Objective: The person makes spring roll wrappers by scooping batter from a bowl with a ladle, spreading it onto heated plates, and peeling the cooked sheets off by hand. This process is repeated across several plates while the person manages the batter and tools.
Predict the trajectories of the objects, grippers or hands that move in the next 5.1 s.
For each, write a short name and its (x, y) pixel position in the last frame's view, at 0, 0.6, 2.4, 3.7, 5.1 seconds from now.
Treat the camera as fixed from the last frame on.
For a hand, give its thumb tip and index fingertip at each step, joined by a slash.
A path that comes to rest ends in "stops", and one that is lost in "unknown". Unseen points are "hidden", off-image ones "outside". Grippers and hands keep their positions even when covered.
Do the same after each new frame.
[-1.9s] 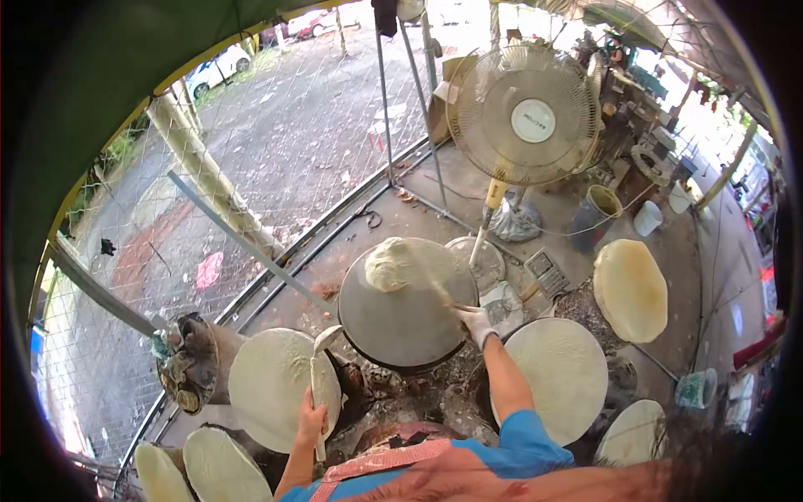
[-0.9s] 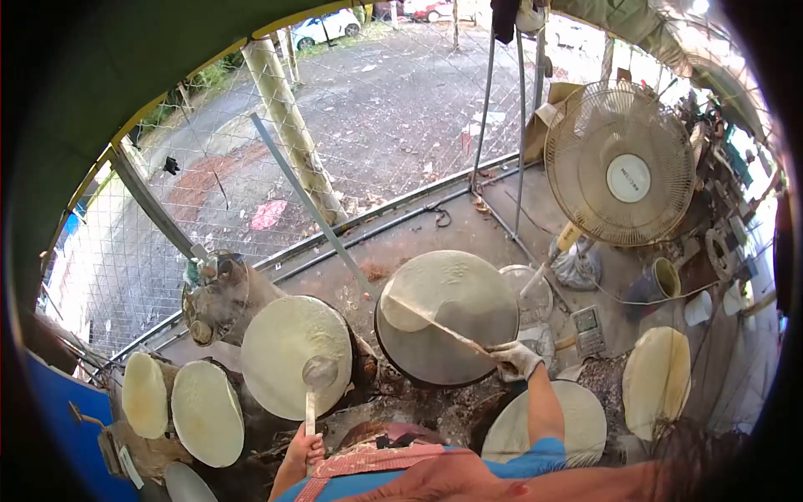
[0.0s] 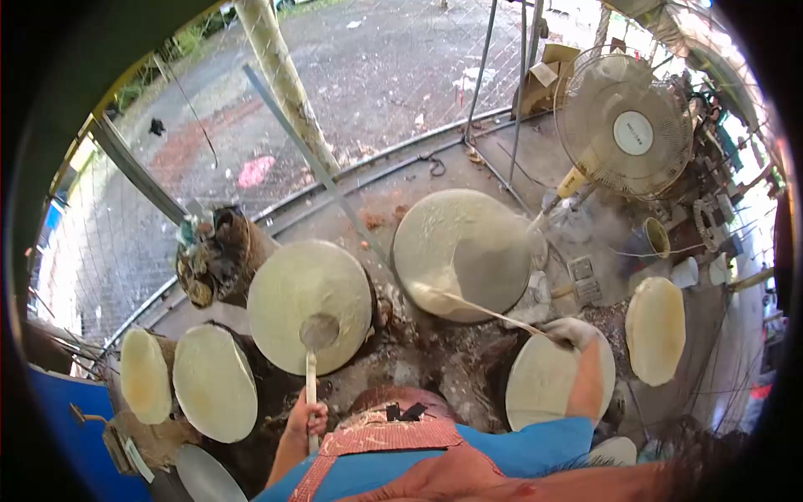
metal ladle with pale handle: (311, 370) (290, 388) (310, 371) (392, 338) (441, 469)
long wooden spreading spatula: (487, 312) (473, 349) (473, 300) (457, 334) (668, 451)
thin round spring roll wrapper: (612, 453) (612, 453) (612, 453) (612, 453) (627, 489)
left hand: (319, 409)/(315, 383) (287, 420)/(290, 393) (307, 392)/(314, 377) (395, 347)/(393, 358) (429, 468)/(447, 474)
right hand: (548, 341)/(540, 334) (458, 376)/(464, 371) (470, 335)/(472, 330) (462, 394)/(469, 392) (644, 501)/(647, 499)

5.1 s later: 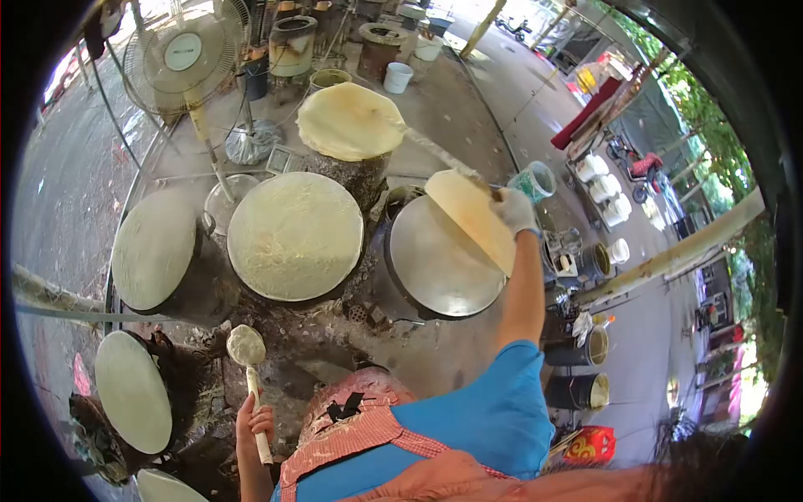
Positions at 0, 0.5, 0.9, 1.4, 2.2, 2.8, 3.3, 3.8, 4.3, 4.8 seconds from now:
metal ladle with pale handle: (253, 387) (274, 379) (268, 379) (281, 404) outside outside outside outside outside outside
long wooden spreading spatula: (442, 154) (368, 58) (452, 62) (329, 182) outside outside hidden hidden hidden hidden
thin round spring roll wrapper: (472, 218) (446, 132) (371, 100) (349, 121) hidden hidden hidden hidden hidden hidden
thin round spring roll wrapper: (168, 488) (168, 488) (168, 488) (168, 488) (168, 488) (168, 488) outside hidden hidden outside
left hand: (247, 396)/(262, 385) (272, 390)/(280, 375) (270, 396)/(276, 381) (287, 416)/(293, 403) outside outside outside outside outside outside
right hand: (493, 201)/(497, 198) (438, 72)/(442, 70) (433, 88)/(434, 94) (328, 175)/(333, 175) (196, 492)/(193, 479) outside outside unknown

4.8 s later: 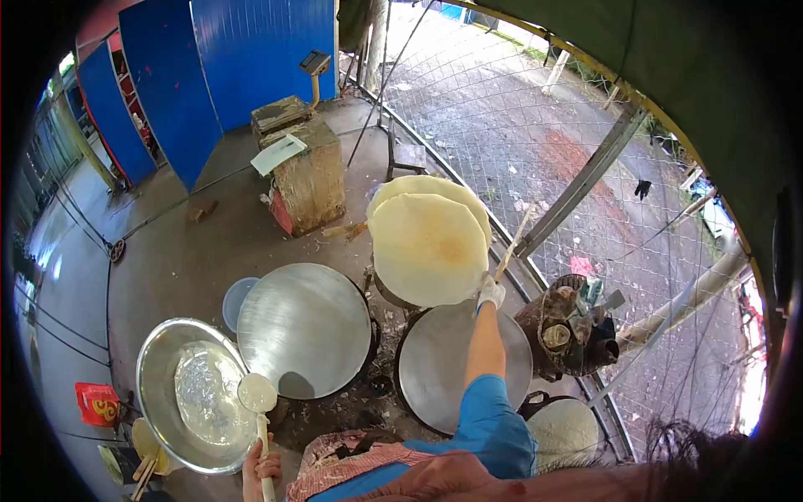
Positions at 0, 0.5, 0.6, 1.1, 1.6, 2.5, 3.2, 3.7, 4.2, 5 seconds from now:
metal ladle with pale handle: (262, 430) (273, 423) (275, 423) (272, 421) (234, 453) (208, 398) (85, 399) (115, 421) (183, 439) (283, 309)
long wooden spreading spatula: (513, 245) (508, 202) (509, 181) (422, 240) (345, 253) (222, 405) (136, 364) (175, 407) (255, 451) (339, 354)
thin round spring roll wrapper: (429, 248) (429, 235) (428, 230) stops
left hand: (257, 437)/(262, 446) (267, 436)/(279, 428) (270, 436)/(282, 428) (265, 435)/(277, 425) (232, 460)/(239, 454) (213, 401)/(212, 400) (89, 409)/(90, 396) (119, 434)/(120, 420) (187, 441)/(188, 446) (279, 328)/(276, 307)
right hand: (487, 273)/(485, 281) (487, 237)/(489, 240) (494, 222)/(498, 228) (443, 272)/(452, 262) (372, 306)/(383, 286) (230, 417)/(244, 415) (185, 408)/(186, 394) (214, 445)/(217, 434) (287, 483)/(297, 472) (361, 406)/(367, 398)

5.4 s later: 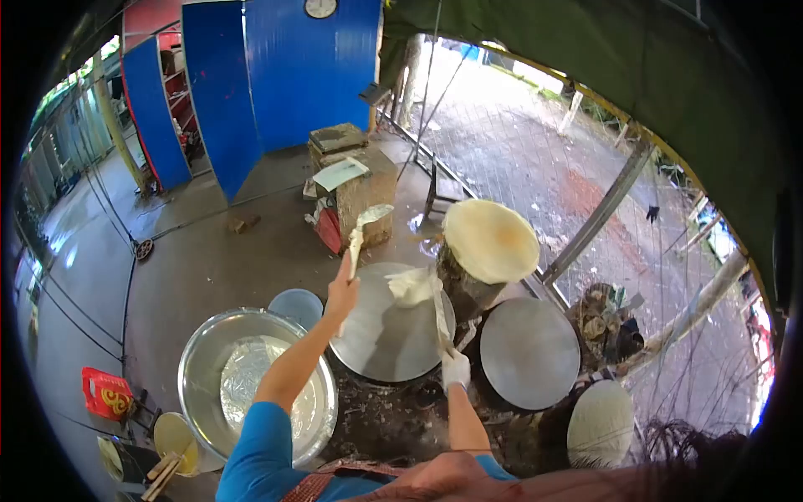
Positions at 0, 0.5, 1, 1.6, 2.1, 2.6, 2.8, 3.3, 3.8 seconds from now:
metal ladle with pale handle: (355, 248) (309, 377) (288, 389) (292, 430) (290, 447) (291, 466) (286, 472) (257, 458) (256, 468)
long wooden spreading spatula: (440, 314) (380, 312) (434, 299) (394, 329) (411, 332) (414, 332) (376, 332) (398, 391) (374, 398)
left hand: (354, 288)/(348, 259) (303, 405)/(299, 379) (303, 415)/(290, 392) (312, 448)/(299, 440) (313, 463)/(299, 454) (307, 476)/(305, 477) (304, 482)/(293, 481) (263, 471)/(261, 470) (263, 485)/(260, 474)
right hand: (436, 349)/(438, 348) (407, 349)/(409, 349) (440, 337)/(437, 333) (435, 344)/(428, 342) (441, 335)/(436, 334) (448, 331)/(441, 329) (430, 327)/(429, 327) (413, 430)/(416, 427) (391, 417)/(397, 417)

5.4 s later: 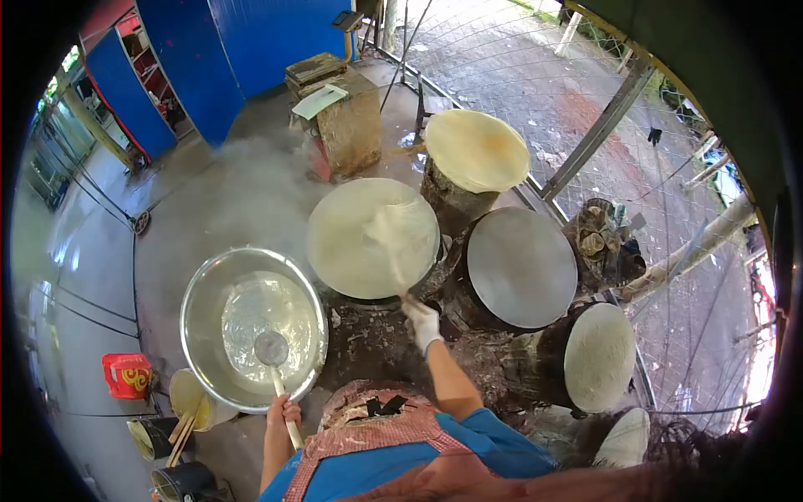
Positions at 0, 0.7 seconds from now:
metal ladle with pale handle: (279, 383) (307, 304)
long wooden spreading spatula: (395, 266) (412, 273)
left hand: (286, 392)/(283, 400) (314, 311)/(307, 318)
right hand: (409, 307)/(411, 300) (437, 299)/(446, 299)

